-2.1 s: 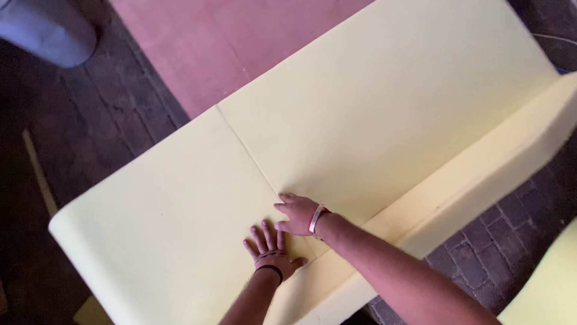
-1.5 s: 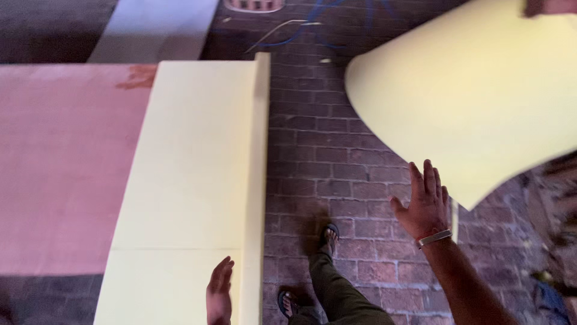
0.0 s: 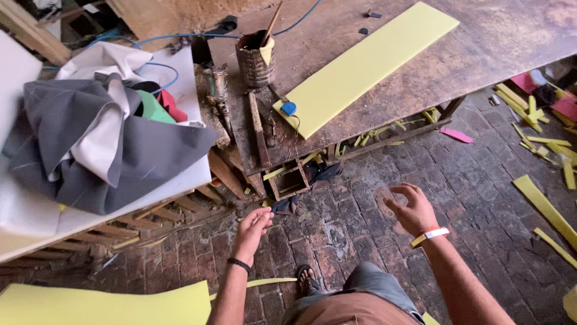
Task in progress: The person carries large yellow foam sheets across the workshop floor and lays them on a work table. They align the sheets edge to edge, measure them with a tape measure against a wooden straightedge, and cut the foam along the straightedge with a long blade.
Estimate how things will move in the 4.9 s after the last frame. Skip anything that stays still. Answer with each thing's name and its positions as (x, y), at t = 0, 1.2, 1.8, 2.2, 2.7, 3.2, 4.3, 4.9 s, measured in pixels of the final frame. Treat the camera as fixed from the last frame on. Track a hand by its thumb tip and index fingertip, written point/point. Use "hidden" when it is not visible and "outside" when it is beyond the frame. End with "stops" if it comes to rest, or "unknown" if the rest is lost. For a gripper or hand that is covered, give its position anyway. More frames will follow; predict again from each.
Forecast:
long steel blade: (279, 94) hidden (299, 33) outside (278, 41) outside hidden hidden
crusty glue pot with stick: (255, 61) (255, 61) (263, 46) (266, 40) (264, 26) hidden hidden hidden
left hand: (265, 215)/(270, 210) (258, 58)/(271, 69) (255, 52)/(270, 57) (264, 62)/(280, 68) (278, 163)/(282, 167) outside outside outside
right hand: (385, 201)/(392, 189) (276, 102)/(283, 98) (332, 76)/(330, 79) (372, 47)/(370, 45) (303, 80)/(298, 80) outside unknown

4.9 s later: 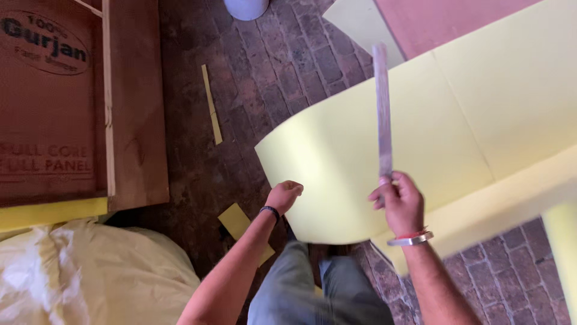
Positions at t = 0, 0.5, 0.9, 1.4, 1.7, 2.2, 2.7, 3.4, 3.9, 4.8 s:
long steel blade: (383, 117) (347, 128) (361, 129) (332, 133) (319, 129) (320, 133) (322, 145) (348, 182) (353, 196) (374, 242)
squarish yellow foam sheet: (311, 185) (311, 185) (306, 189) (294, 204) (291, 200) (292, 200) (288, 200) (301, 217) (291, 220) (290, 244)
left hand: (301, 188)/(299, 188) (305, 143)/(289, 128) (308, 152)/(301, 145) (299, 140)/(291, 142) (296, 135)/(290, 137) (296, 136)/(289, 138) (294, 138)/(282, 131) (331, 178)/(322, 168) (327, 197)/(314, 186) (317, 219)/(304, 211)
right hand: (384, 182)/(385, 176) (355, 169)/(355, 165) (361, 171)/(364, 167) (347, 166)/(347, 149) (334, 155)/(332, 141) (337, 157)/(334, 144) (331, 151)/(329, 149) (364, 192)/(360, 189) (368, 209)/(366, 206) (390, 254)/(389, 256)

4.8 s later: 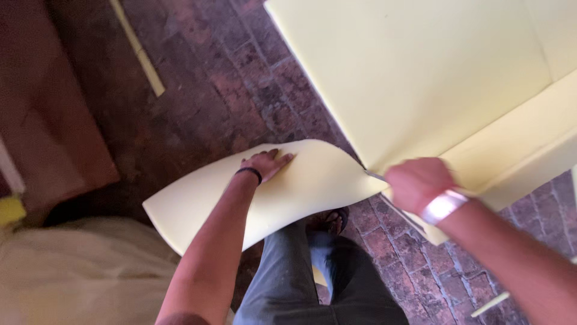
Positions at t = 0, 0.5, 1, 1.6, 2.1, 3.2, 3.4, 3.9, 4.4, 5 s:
long steel blade: (376, 176) (401, 195) (437, 221) hidden outside outside outside (279, 35) (252, 40) (259, 41)
squarish yellow foam sheet: (266, 194) (258, 212) (241, 240) (486, 130) (451, 110) stops
left hand: (294, 158)/(277, 150) (287, 184)/(269, 171) (295, 278)/(302, 234) (525, 194)/outside (324, 135)/(328, 109) (330, 3)/outside (313, 24)/(312, 13) (262, 65)/(261, 68) (274, 50)/(275, 41) (275, 57)/(273, 50)
right hand: (402, 190)/(400, 191) (384, 195)/(388, 192) (472, 270)/(468, 242) outside outside outside outside (288, 68)/(295, 57) (251, 66)/(255, 61) (258, 57)/(256, 58)

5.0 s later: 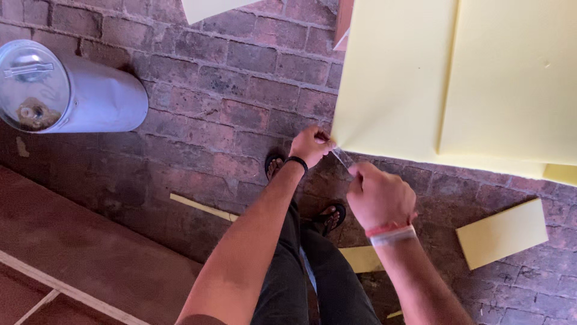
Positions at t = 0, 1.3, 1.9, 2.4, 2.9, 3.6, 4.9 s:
long steel blade: (343, 160) (365, 87) (374, 46) outside outside (460, 17) outside
thin yellow foam strip: hidden (339, 131) (334, 120) (329, 103) (233, 129) (173, 73) (173, 73)
squarish yellow foam sheet: (516, 81) (516, 81) (516, 81) (516, 81) (516, 81) (516, 81) outside
left hand: (337, 143)/(328, 138) (321, 154)/(318, 150) (298, 149)/(296, 143) (281, 141)/(278, 137) (243, 136)/(237, 135) (377, 55)/outside (353, 75)/(351, 68)
right hand: (358, 173)/(352, 172) (377, 89)/(371, 95) (391, 43)/(385, 48) outside outside (434, 85)/(430, 85) (545, 174)/(545, 182)

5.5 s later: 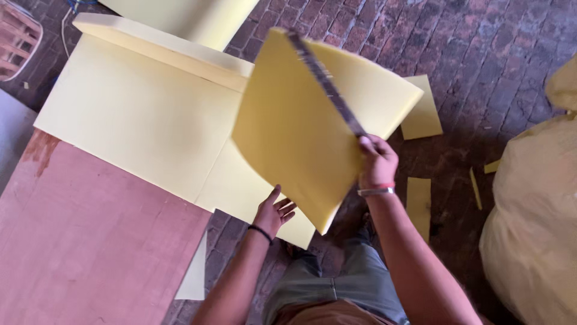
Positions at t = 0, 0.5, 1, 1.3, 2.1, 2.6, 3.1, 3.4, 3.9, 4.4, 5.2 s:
long steel blade: (326, 86) (409, 54) (296, 71) (334, 46) outside outside outside outside outside outside outside
squarish yellow foam sheet: (311, 126) (387, 103) (257, 92) (246, 119) (260, 65) stops
left hand: (277, 188)/(285, 191) (328, 128)/(320, 125) (245, 138)/(233, 136) (285, 130)/(291, 130) outside outside outside outside outside outside outside
right hand: (366, 138)/(365, 134) (444, 100)/(445, 98) (357, 69)/(351, 66) (386, 51)/(381, 53) outside outside outside outside outside outside outside

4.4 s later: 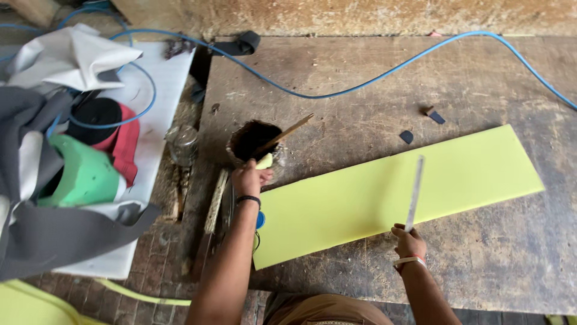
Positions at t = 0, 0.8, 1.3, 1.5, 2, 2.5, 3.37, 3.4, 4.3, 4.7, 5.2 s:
long steel blade: (415, 194) (495, 207) (530, 181) (515, 180) (466, 181) (448, 194) (437, 183) (436, 183) (268, 265) outside outside
crusty glue pot with stick: (257, 152) (243, 128) (243, 128) (243, 128) (243, 128) (243, 128) (243, 128) (243, 128) (243, 128) hidden hidden
long rectangular yellow foam piece: (392, 194) (405, 203) (452, 190) (449, 192) (398, 182) (382, 210) (462, 210) (455, 211) outside outside outside
blue tape measure: (260, 219) (260, 219) (289, 212) (267, 222) hidden hidden (242, 208) stops
left hand: (251, 159)/(264, 174) (265, 168)/(266, 166) (293, 215)/(281, 204) (272, 221)/(259, 210) (257, 208)/(245, 197) (238, 208)/(248, 192) (417, 276)/(411, 226) (408, 274)/(403, 230) outside outside outside
right hand: (393, 229)/(396, 225) (429, 222)/(436, 217) (462, 209)/(470, 202) (462, 211)/(467, 201) (422, 205)/(423, 197) (408, 225)/(413, 216) (412, 242)/(399, 236) (407, 245)/(394, 239) outside outside outside

